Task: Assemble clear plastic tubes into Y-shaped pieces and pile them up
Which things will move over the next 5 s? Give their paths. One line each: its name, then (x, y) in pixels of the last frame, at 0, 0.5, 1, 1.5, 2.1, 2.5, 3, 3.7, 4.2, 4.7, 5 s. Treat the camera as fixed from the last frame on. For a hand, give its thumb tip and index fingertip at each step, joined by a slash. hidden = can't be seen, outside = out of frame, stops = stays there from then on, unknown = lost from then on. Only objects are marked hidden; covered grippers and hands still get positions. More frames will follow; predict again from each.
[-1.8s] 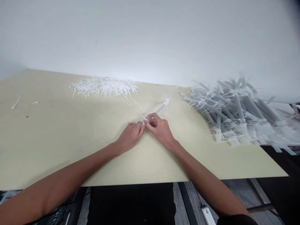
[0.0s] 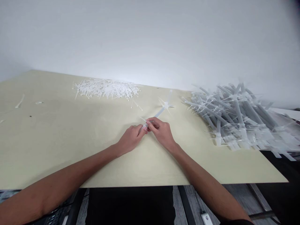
clear Y-shaped tube assembly with zip ties: (160, 112) (159, 110) (157, 111) (151, 109) (153, 104) (147, 106) (144, 110) (145, 111) (144, 113) (144, 110) (153, 107)
left hand: (146, 127)/(145, 134) (144, 124)/(144, 134) (143, 123)/(143, 135) (145, 122)/(141, 132) (143, 122)/(139, 134) (143, 122)/(141, 132) (142, 121)/(140, 131) (142, 122)/(141, 132) (142, 122)/(141, 132) (143, 124)/(141, 134) (140, 119)/(147, 127)
right hand: (148, 123)/(146, 123) (149, 122)/(149, 113) (152, 118)/(147, 119) (150, 119)/(147, 122) (148, 120)/(143, 120) (152, 117)/(144, 115) (145, 126)/(149, 121) (146, 127)/(151, 126) (146, 123)/(145, 122) (146, 121)/(145, 128) (154, 116)/(146, 115)

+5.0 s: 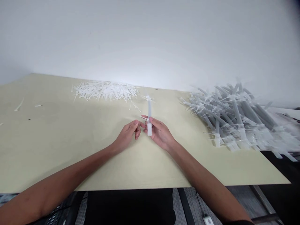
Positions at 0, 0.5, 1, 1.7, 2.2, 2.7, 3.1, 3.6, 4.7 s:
clear Y-shaped tube assembly with zip ties: (150, 109) (156, 106) (163, 105) (168, 114) (166, 113) (165, 113) (165, 113) (164, 113) (162, 111)
left hand: (137, 121)/(144, 129) (138, 122)/(144, 131) (145, 129)/(144, 130) (143, 128)/(143, 129) (142, 129)/(142, 135) (143, 130)/(142, 138) (143, 130)/(141, 139) (139, 123)/(137, 128) (140, 123)/(139, 125)
right hand: (151, 117)/(143, 117) (155, 118)/(150, 110) (147, 123)/(149, 120) (148, 120)/(148, 126) (147, 123)/(148, 127) (146, 124)/(148, 129) (146, 125)/(147, 130) (147, 122)/(147, 125) (145, 127)/(148, 121)

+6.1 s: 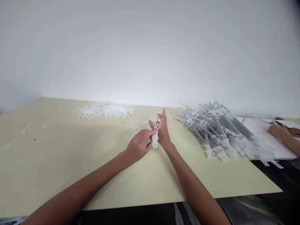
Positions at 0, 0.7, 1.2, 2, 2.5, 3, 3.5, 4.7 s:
clear Y-shaped tube assembly with zip ties: (157, 126) (150, 128) (151, 129) (149, 127) (149, 126) (151, 126) (143, 118) (157, 119)
left hand: (153, 139)/(159, 130) (149, 136)/(151, 129) (153, 138)/(152, 130) (150, 137)/(149, 129) (149, 136)/(147, 130) (149, 134)/(149, 130) (139, 126)/(135, 123) (149, 143)/(149, 145)
right hand: (151, 122)/(164, 109) (148, 126)/(147, 119) (148, 129)/(147, 119) (147, 128)/(147, 119) (150, 126)/(151, 119) (149, 126)/(152, 121) (151, 121)/(147, 123) (151, 121)/(155, 131)

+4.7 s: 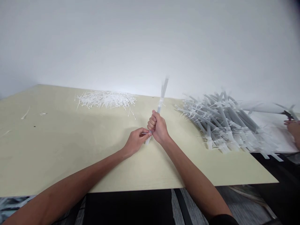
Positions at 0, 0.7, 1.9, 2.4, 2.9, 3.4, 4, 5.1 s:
clear Y-shaped tube assembly with zip ties: (159, 109) (161, 108) (152, 108) (151, 108) (142, 117) (147, 129) (150, 129) (148, 120)
left hand: (151, 133)/(150, 135) (151, 133)/(152, 134) (139, 122)/(139, 131) (139, 124)/(139, 133) (136, 116)/(138, 124) (149, 128)/(147, 134) (142, 124)/(139, 132) (132, 114)/(141, 121)
right hand: (154, 111)/(157, 122) (155, 111)/(158, 122) (143, 123)/(141, 120) (141, 122)/(142, 121) (140, 130)/(140, 130) (147, 115)/(145, 121) (145, 119)/(145, 121) (146, 118)/(148, 105)

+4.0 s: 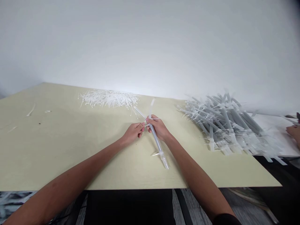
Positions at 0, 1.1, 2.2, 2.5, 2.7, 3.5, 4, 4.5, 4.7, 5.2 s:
clear Y-shaped tube assembly with zip ties: (152, 129) (151, 120) (152, 124) (153, 121) (153, 119) (148, 128) (147, 128) (147, 128) (147, 129) (150, 124)
left hand: (145, 123)/(141, 132) (136, 114)/(144, 121) (142, 118)/(143, 127) (136, 115)/(142, 122) (136, 116)/(139, 121) (141, 117)/(141, 121) (141, 118)/(140, 121) (140, 118)/(140, 121) (141, 117)/(141, 121) (142, 119)/(141, 129)
right hand: (147, 119)/(148, 121) (149, 118)/(151, 105) (147, 118)/(145, 121) (152, 114)/(149, 117) (154, 113)/(149, 116) (143, 121)/(144, 123) (144, 120)/(144, 124) (143, 120)/(142, 124) (143, 120)/(143, 123) (145, 119)/(147, 121)

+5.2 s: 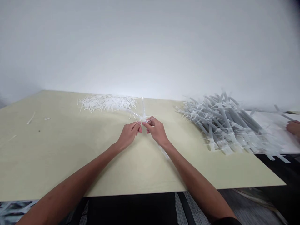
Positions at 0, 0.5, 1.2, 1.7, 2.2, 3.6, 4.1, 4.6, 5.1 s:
clear Y-shaped tube assembly with zip ties: (149, 127) (153, 124) (151, 124) (151, 125) (153, 122) (162, 108) (159, 112) (165, 108) (162, 107)
left hand: (140, 122)/(140, 133) (136, 121)/(139, 125) (138, 128)/(141, 123) (140, 130)/(143, 125) (136, 130)/(143, 125) (143, 129)/(143, 121) (137, 126)/(137, 123) (141, 130)/(141, 131) (141, 131)/(143, 132)
right hand: (143, 122)/(146, 124) (151, 116)/(150, 121) (149, 121)/(146, 117) (148, 120)/(150, 116) (151, 118)/(151, 115) (157, 114)/(154, 117) (157, 115)/(153, 120) (159, 112)/(158, 116) (156, 114)/(156, 118)

